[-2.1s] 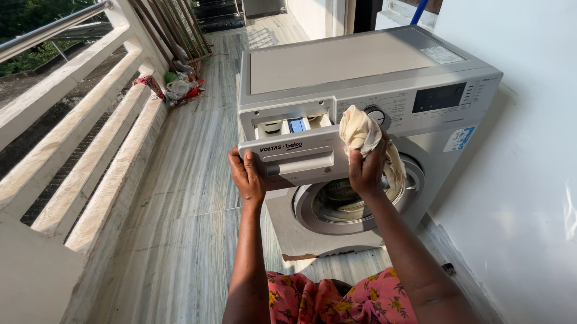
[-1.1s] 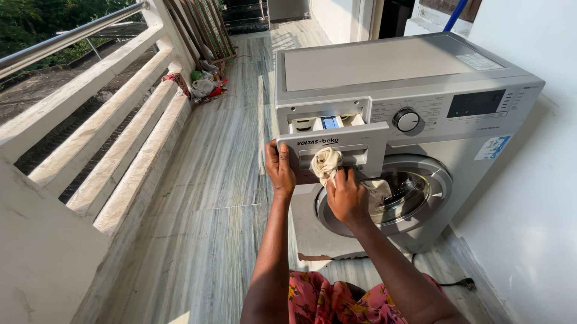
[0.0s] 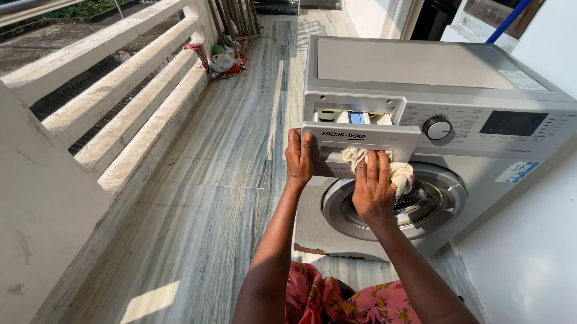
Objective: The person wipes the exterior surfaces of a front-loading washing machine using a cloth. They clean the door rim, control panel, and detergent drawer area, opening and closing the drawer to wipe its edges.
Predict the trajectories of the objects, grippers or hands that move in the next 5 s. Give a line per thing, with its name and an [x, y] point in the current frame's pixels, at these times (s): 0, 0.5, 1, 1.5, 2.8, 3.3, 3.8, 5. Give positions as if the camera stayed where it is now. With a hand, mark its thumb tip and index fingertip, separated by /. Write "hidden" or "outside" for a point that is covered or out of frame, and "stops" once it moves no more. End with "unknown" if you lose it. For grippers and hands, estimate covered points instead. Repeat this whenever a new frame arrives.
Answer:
cream floral cloth: [379, 167] [337, 165] [365, 139] [383, 92] [435, 109] [322, 141] [372, 205] [447, 148]
left hand: [307, 134]/[307, 138] [307, 135]/[307, 140] [309, 135]/[309, 136] [307, 133]/[307, 137] [308, 130]/[307, 134] [269, 145]/[280, 130] [295, 141]/[292, 131] [312, 121]/[302, 121]
right hand: [360, 171]/[362, 159] [338, 178]/[336, 164] [331, 144]/[331, 127] [386, 106]/[376, 93] [453, 109]/[447, 97] [296, 155]/[287, 140] [361, 210]/[363, 208] [444, 140]/[446, 132]

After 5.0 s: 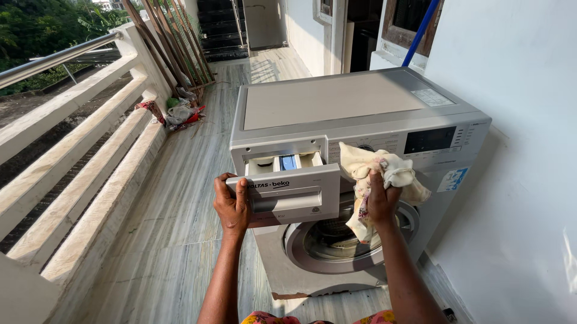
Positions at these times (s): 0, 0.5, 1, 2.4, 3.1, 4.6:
cream floral cloth: [377, 178] [325, 144] [356, 192] [308, 217] [368, 300] [267, 183]
grey detergent drawer: [285, 193] [276, 186] [285, 189] [300, 188] [295, 190] [315, 179]
left hand: [242, 178]/[233, 178] [228, 174]/[219, 173] [235, 174]/[226, 174] [254, 177]/[245, 173] [260, 192]/[229, 184] [255, 187]/[255, 189]
right hand: [372, 172]/[373, 163] [327, 166]/[320, 153] [330, 199]/[321, 182] [327, 186]/[325, 176] [360, 255]/[353, 257] [257, 207]/[256, 179]

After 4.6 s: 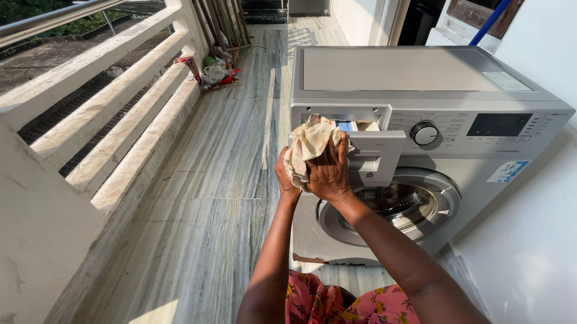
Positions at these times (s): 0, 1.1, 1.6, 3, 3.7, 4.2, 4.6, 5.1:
cream floral cloth: [311, 146] [319, 173] [350, 176] [292, 149] [384, 175] [333, 140] [302, 156] [373, 136]
grey detergent drawer: [353, 151] [343, 153] [344, 150] [351, 154] [344, 152] [356, 152] [355, 146] [342, 147]
left hand: [294, 150]/[293, 152] [287, 150]/[295, 158] [288, 148]/[293, 160] [271, 154]/[285, 146] [280, 149]/[292, 166] [288, 149]/[295, 154] [292, 174]/[294, 166] [292, 172]/[293, 164]
right hand: [297, 167]/[301, 140] [301, 190]/[314, 169] [366, 185]/[369, 164] [283, 177]/[278, 154] [391, 183]/[390, 182] [312, 158]/[309, 131] [297, 180]/[293, 172] [367, 149]/[372, 137]

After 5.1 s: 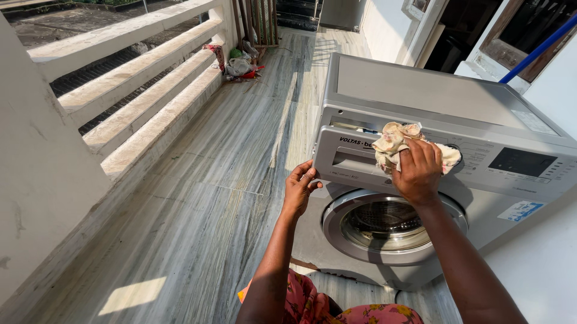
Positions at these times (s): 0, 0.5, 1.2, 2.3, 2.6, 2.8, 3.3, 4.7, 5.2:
cream floral cloth: [404, 147] [379, 105] [320, 119] [344, 107] [423, 110] [428, 132] [397, 261] [402, 174] [341, 176]
grey detergent drawer: [368, 153] [378, 153] [371, 152] [372, 155] [379, 148] [371, 149] [378, 144] [386, 129] [384, 128]
left hand: [313, 169]/[314, 161] [320, 170]/[320, 161] [320, 174]/[318, 163] [322, 174]/[320, 164] [321, 167]/[319, 157] [317, 163]/[308, 146] [414, 176]/[397, 136] [403, 109]/[380, 107] [404, 112]/[380, 112]
right hand: [396, 158]/[403, 148] [392, 134]/[369, 109] [320, 132]/[305, 130] [362, 103]/[351, 108] [435, 124]/[426, 117] [447, 138]/[441, 131] [411, 257]/[407, 247] [403, 185]/[413, 172] [346, 168]/[344, 162]

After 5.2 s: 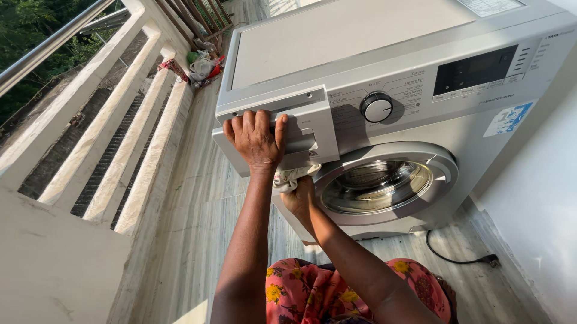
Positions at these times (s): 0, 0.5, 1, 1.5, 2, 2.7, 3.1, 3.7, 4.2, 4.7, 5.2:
cream floral cloth: [294, 177] [380, 153] [263, 181] [323, 152] [301, 159] [300, 176] [262, 145] [317, 122] [247, 148] [277, 117] [315, 120]
grey detergent drawer: [281, 135] [281, 141] [281, 149] [283, 148] [283, 147] [279, 149] [287, 145] [282, 142] [279, 144] [268, 133] [263, 134]
left hand: [285, 113]/[265, 122] [281, 124]/[270, 118] [254, 138]/[252, 125] [241, 136]/[253, 123] [246, 137]/[254, 124] [203, 143]/[205, 120] [243, 163]/[250, 155] [241, 164]/[246, 157] [232, 166]/[227, 152] [201, 140]/[195, 126] [215, 117]/[227, 108]
right hand: [296, 167]/[291, 162] [371, 156]/[381, 146] [252, 197]/[252, 193] [316, 160]/[314, 149] [281, 179]/[292, 157] [298, 178]/[298, 166] [252, 166]/[233, 143] [302, 132]/[307, 104] [245, 161]/[231, 138] [263, 131]/[262, 103] [298, 124]/[309, 98]

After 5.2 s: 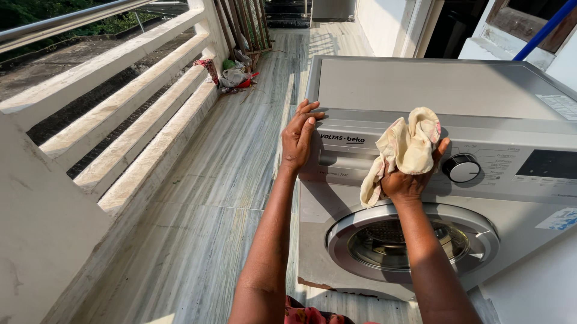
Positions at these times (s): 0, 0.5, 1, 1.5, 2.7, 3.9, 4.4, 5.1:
cream floral cloth: [404, 151] [319, 139] [416, 162] [396, 185] [533, 134] outside [573, 133] [489, 160]
left hand: [311, 117]/[320, 112] [304, 119]/[315, 111] [307, 111]/[316, 109] [305, 110]/[314, 109] [305, 112]/[312, 109] [301, 112]/[307, 112] stops
right hand: [383, 149]/[408, 128] [308, 153]/[319, 118] [404, 157]/[429, 137] [385, 190]/[402, 162] [525, 131]/[560, 114] outside [560, 133]/[570, 129] [456, 166]/[495, 143]

